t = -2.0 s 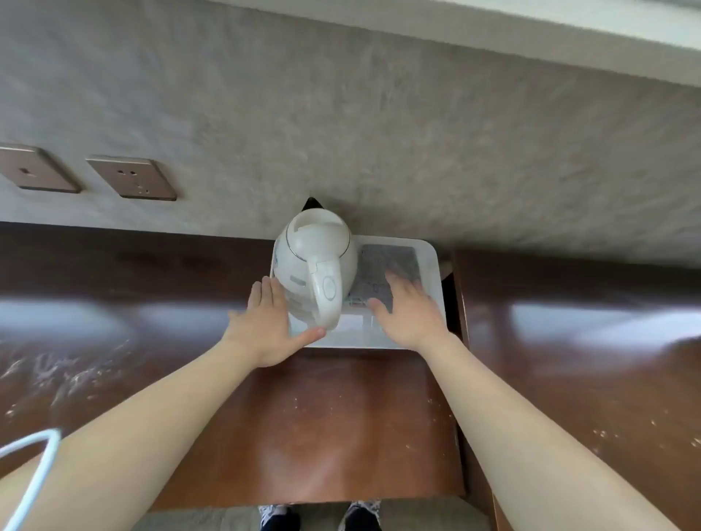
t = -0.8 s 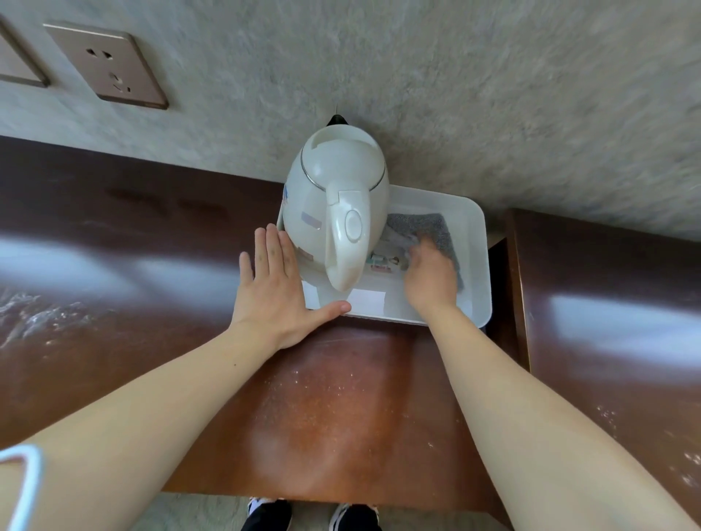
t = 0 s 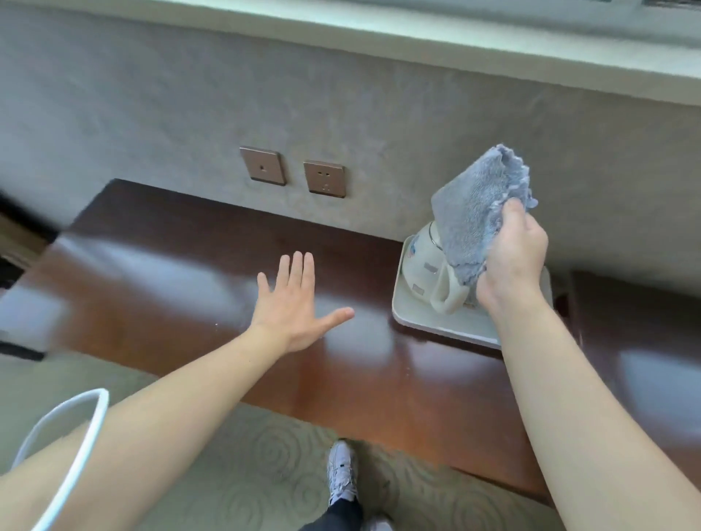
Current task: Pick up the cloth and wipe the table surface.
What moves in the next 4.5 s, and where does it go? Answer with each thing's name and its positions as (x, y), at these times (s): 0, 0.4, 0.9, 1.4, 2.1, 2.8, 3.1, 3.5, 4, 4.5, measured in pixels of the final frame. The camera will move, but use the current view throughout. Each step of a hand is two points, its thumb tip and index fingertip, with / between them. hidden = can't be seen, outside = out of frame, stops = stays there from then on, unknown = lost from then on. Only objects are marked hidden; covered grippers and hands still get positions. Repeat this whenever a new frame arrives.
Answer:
grey cleaning cloth: (480, 210) (343, 297) (281, 279) (263, 286) (260, 306) (242, 273) (250, 241) (214, 276) (207, 328) (232, 235)
left hand: (352, 310)/(305, 255) (224, 369)/(179, 319) (178, 315)/(161, 274) (188, 313)/(182, 278) (184, 306)/(173, 272) (184, 306)/(174, 274) (185, 306)/(176, 275) (178, 300)/(173, 272) stops
right hand: (507, 199)/(487, 206) (364, 287)/(347, 304) (298, 278)/(292, 285) (269, 281)/(281, 286) (246, 303)/(277, 281) (224, 276)/(251, 249) (232, 238)/(255, 217) (198, 282)/(217, 255) (192, 337)/(217, 304) (215, 233)/(235, 212)

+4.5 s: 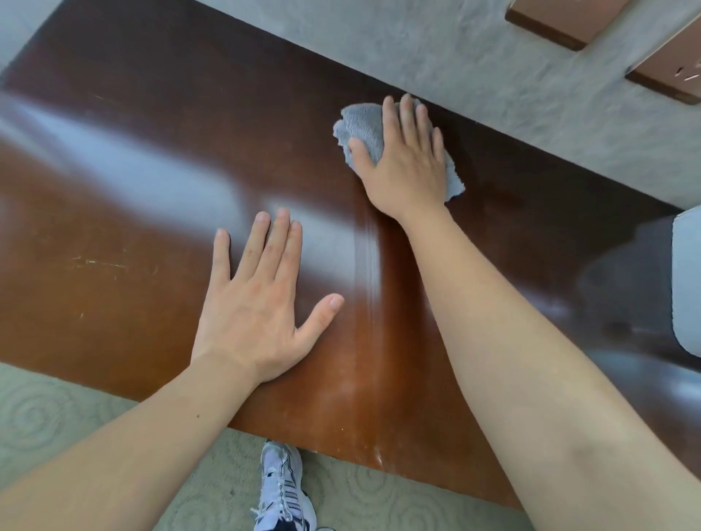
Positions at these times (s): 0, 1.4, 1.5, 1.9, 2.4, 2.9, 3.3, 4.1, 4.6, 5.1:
grey cleaning cloth: (396, 150) (340, 108) (338, 102) (352, 185) (419, 405) (398, 321) (415, 181) (387, 320) (385, 219) (512, 352)
left hand: (336, 289)/(293, 225) (336, 287)/(293, 224) (336, 287)/(293, 223) (341, 291)/(288, 219) (332, 290)/(283, 222) (317, 284)/(285, 218) (321, 282)/(290, 214) (315, 275)/(280, 212) (322, 278)/(287, 215) (452, 303)/(416, 221)
right hand: (360, 139)/(396, 99) (307, 101)/(317, 62) (304, 94)/(312, 55) (318, 193)/(324, 145) (382, 406)/(403, 341) (354, 314)/(391, 266) (383, 168)/(411, 131) (342, 319)/(375, 268) (348, 223)/(380, 176) (474, 343)/(507, 296)

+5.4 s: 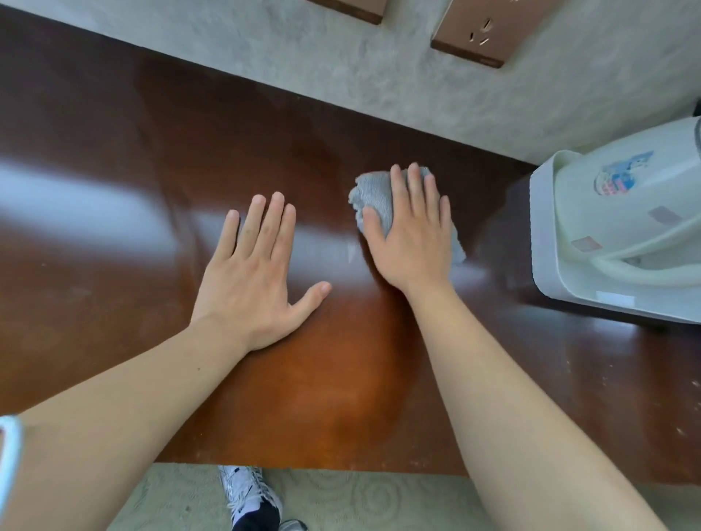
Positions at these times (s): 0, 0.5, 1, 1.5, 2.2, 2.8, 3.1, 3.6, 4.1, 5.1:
grey cleaning cloth: (405, 215) (371, 194) (325, 163) (383, 158) (427, 377) (460, 178) (396, 290) (449, 214) (498, 410) (423, 348)
right hand: (373, 210)/(401, 170) (340, 193)/(360, 149) (297, 161)/(309, 122) (359, 153)/(367, 122) (396, 387)/(419, 336) (440, 161)/(471, 144) (366, 296)/(387, 251) (425, 207)/(452, 175) (472, 401)/(511, 363) (390, 363)/(411, 309)

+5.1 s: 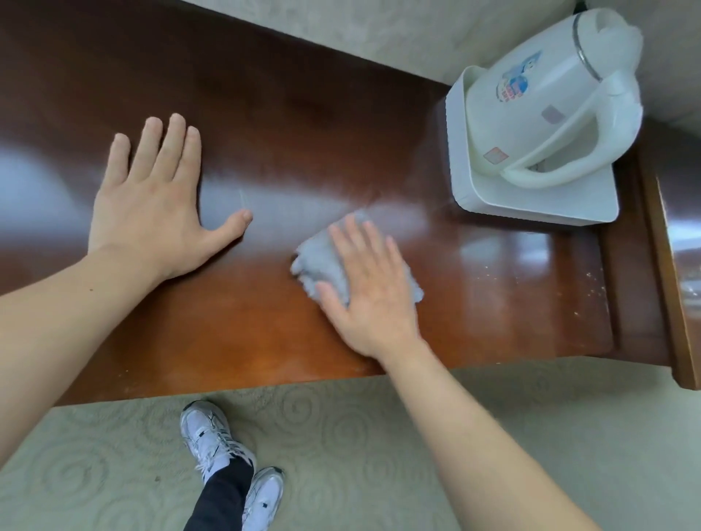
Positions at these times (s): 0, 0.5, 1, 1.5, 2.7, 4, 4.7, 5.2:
grey cleaning cloth: (354, 265) (365, 222) (369, 206) (291, 129) (428, 260) (508, 277) (516, 258) (564, 269)
left hand: (247, 206)/(182, 123) (248, 206)/(186, 124) (245, 206)/(185, 125) (245, 205)/(186, 125) (345, 280)/(317, 231) (461, 295)/(434, 235) stops
right hand: (323, 282)/(340, 230) (334, 222)/(362, 180) (341, 214)/(358, 171) (260, 141)/(273, 91) (402, 268)/(417, 224) (488, 278)/(502, 243) (497, 247)/(524, 223) (548, 262)/(567, 238)

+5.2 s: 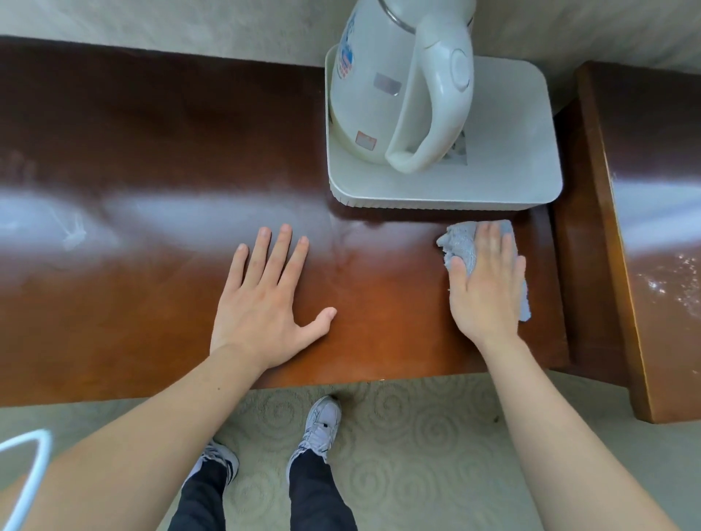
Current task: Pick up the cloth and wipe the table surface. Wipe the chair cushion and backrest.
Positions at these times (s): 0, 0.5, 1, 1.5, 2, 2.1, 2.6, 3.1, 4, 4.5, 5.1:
grey cleaning cloth: (485, 265) (444, 292) (399, 356) outside hidden hidden outside outside outside outside outside
left hand: (331, 303)/(299, 237) (332, 303)/(301, 240) (276, 351)/(260, 294) outside unknown
right hand: (462, 258)/(490, 227) (417, 306)/(426, 261) (364, 359)/(381, 311) outside unknown

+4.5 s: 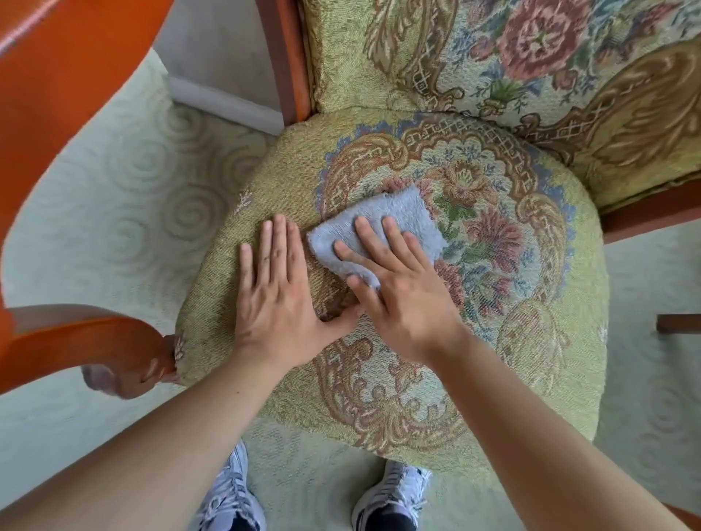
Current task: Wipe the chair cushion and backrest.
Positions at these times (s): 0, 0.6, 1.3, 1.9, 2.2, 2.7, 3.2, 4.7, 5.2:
grey cleaning cloth: (375, 237) (509, 298) (403, 279) (565, 263) (389, 240) (568, 289) (517, 253) (557, 245) hidden
left hand: (360, 305)/(287, 225) (356, 302)/(286, 226) (350, 305)/(287, 226) (354, 301)/(288, 225) (353, 303)/(288, 226) (355, 300)/(287, 225) (354, 303)/(289, 231) (443, 249)/(382, 155) unknown
right hand: (351, 273)/(339, 238) (477, 311)/(482, 270) (374, 320)/(370, 272) (527, 254)/(540, 229) (352, 277)/(353, 230) (527, 284)/(554, 258) (486, 270)/(503, 233) (597, 209)/(522, 216) unknown

